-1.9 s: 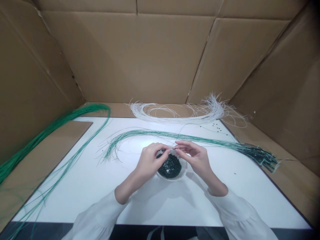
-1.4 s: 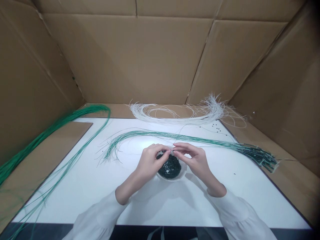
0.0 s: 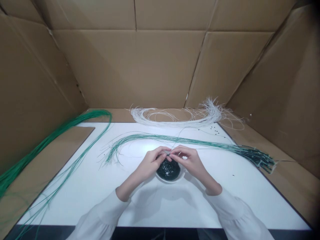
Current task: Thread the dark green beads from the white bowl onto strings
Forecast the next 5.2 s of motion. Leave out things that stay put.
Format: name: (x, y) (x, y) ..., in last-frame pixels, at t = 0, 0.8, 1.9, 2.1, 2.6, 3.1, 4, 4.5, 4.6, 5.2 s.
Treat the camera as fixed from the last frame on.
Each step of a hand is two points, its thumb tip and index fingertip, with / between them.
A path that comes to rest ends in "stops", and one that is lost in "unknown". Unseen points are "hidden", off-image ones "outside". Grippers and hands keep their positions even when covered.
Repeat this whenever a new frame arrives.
thin white beading string: (168, 154) (163, 157) (164, 155) (165, 155) (167, 156) (167, 156) (169, 158) (168, 155) (168, 155) (162, 151)
left hand: (167, 154)/(173, 151) (162, 148)/(168, 154) (163, 155)/(166, 153) (163, 153)/(166, 153) (166, 157)/(166, 158) (165, 158)/(165, 160) (170, 159)/(170, 160) (165, 157)/(166, 155) (165, 157)/(167, 154) (161, 152)/(162, 154)
right hand: (172, 155)/(170, 156) (172, 154)/(172, 157) (178, 154)/(177, 155) (178, 154)/(177, 155) (176, 156)/(176, 157) (176, 156)/(176, 158) (172, 158)/(171, 160) (174, 156)/(174, 158) (174, 155)/(174, 158) (174, 171)/(171, 170)

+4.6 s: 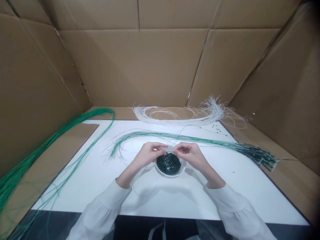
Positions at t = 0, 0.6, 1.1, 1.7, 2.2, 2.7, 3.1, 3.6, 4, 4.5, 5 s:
thin white beading string: (169, 151) (163, 147) (164, 146) (169, 146) (169, 147) (169, 146) (169, 147) (168, 149) stops
dark green bead: hidden hidden hidden (178, 146) (178, 146) (176, 146) (176, 146) (173, 148) stops
right hand: (174, 151)/(175, 153) (175, 166)/(172, 165) (171, 160)/(168, 165) (176, 149)/(179, 147) (177, 148)/(178, 146) (179, 147)/(175, 146) (178, 147)/(175, 146) (176, 150)/(172, 148) (174, 151)/(171, 148) stops

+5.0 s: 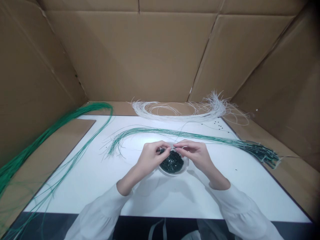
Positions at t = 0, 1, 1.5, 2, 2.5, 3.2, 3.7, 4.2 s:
left hand: (170, 150)/(173, 151) (167, 141)/(169, 147) (169, 146)/(168, 146) stops
right hand: (176, 150)/(173, 147) (172, 160)/(172, 166) (179, 148)/(177, 144) (179, 146)/(178, 144) (180, 148)/(179, 143) stops

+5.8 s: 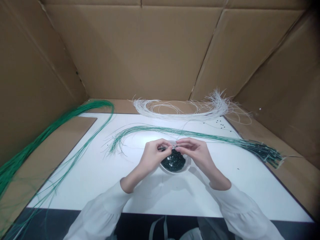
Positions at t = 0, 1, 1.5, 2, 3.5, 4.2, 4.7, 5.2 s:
thin white beading string: (171, 147) (168, 142) (164, 142) (164, 143) (175, 147) stops
dark green bead: hidden hidden hidden hidden (184, 145) (184, 145) (181, 148) (179, 150)
left hand: (171, 148)/(173, 149) (168, 141)/(169, 144) (161, 134)/(167, 143) (163, 136)/(167, 143) (173, 149)/(172, 150) (172, 149)/(172, 149) (174, 150)/(174, 151) (175, 152)/(175, 152)
right hand: (177, 150)/(177, 143) (177, 161)/(174, 159) (176, 159)/(175, 164) (179, 160)/(176, 166) (185, 147)/(186, 144) (184, 149)/(185, 145) (181, 150)/(181, 148) (180, 151)/(180, 150)

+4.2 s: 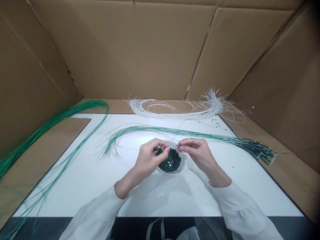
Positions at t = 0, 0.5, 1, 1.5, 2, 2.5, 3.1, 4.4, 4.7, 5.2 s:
thin white beading string: (170, 147) (169, 149) (171, 150) (170, 150) (167, 148) (168, 147) (160, 142) (168, 145) stops
dark green bead: (179, 145) (176, 148) (174, 150) hidden hidden hidden hidden hidden hidden hidden
left hand: (168, 149)/(167, 150) (169, 150)/(169, 152) (170, 152)/(170, 153) (171, 152)/(171, 153) (161, 144)/(169, 150) (168, 148)/(170, 152) (160, 142)/(161, 144) (167, 145)/(166, 148) stops
right hand: (179, 149)/(180, 145) (177, 151)/(177, 148) (175, 152)/(175, 150) (173, 152)/(172, 151) (173, 149)/(172, 150) (171, 145)/(172, 150) (172, 159)/(170, 159) (178, 144)/(177, 142) stops

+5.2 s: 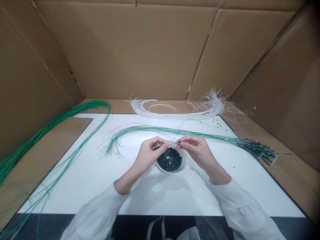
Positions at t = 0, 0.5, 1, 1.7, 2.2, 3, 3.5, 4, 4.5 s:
dark green bead: (179, 142) (180, 142) (179, 142) (179, 143) (175, 144) (173, 147) hidden hidden hidden
right hand: (180, 143)/(179, 141) (180, 144)/(180, 141) (180, 144)/(179, 141) (180, 144)/(180, 141) (177, 147)/(176, 145) (176, 148)/(174, 140) (173, 149)/(172, 148) (174, 150)/(172, 152) (176, 147)/(177, 148)

